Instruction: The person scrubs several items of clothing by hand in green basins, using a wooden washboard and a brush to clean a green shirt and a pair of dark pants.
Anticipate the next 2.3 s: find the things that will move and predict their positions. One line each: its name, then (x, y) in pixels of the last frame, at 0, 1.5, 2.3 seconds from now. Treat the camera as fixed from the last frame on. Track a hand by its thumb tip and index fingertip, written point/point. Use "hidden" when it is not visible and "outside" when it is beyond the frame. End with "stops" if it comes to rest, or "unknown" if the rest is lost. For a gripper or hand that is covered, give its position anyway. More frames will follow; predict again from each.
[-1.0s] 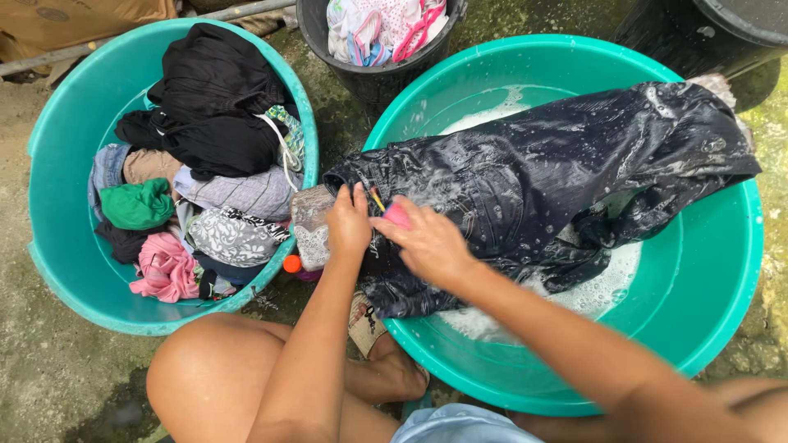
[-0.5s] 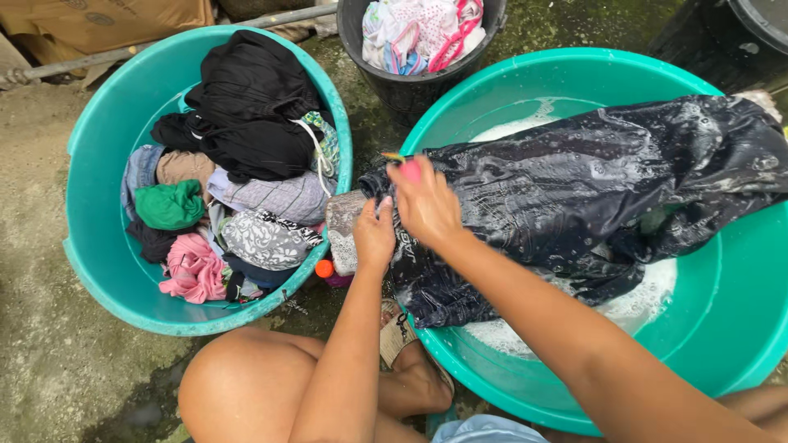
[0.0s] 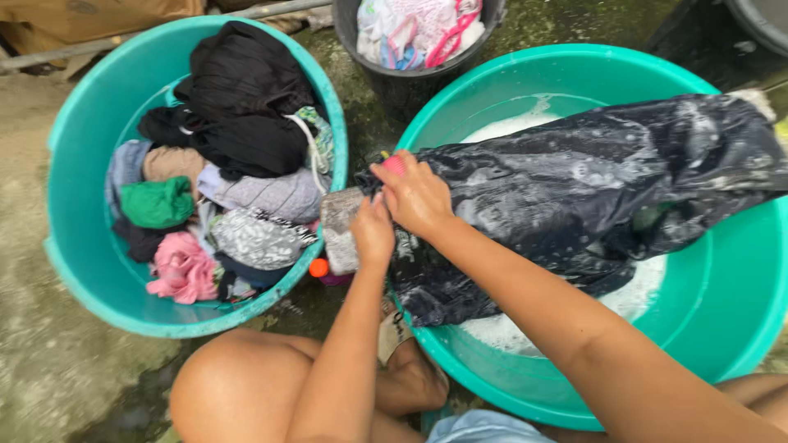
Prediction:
dark denim pants: (573, 199) (550, 223) (553, 217)
pink scrub brush: (393, 165) (691, 177) (650, 334)
left hand: (379, 200)/(377, 211) (437, 254)/(408, 247) (450, 241)/(411, 203)
right hand: (400, 202)/(381, 179) (666, 191)/(702, 178) (628, 307)/(635, 294)

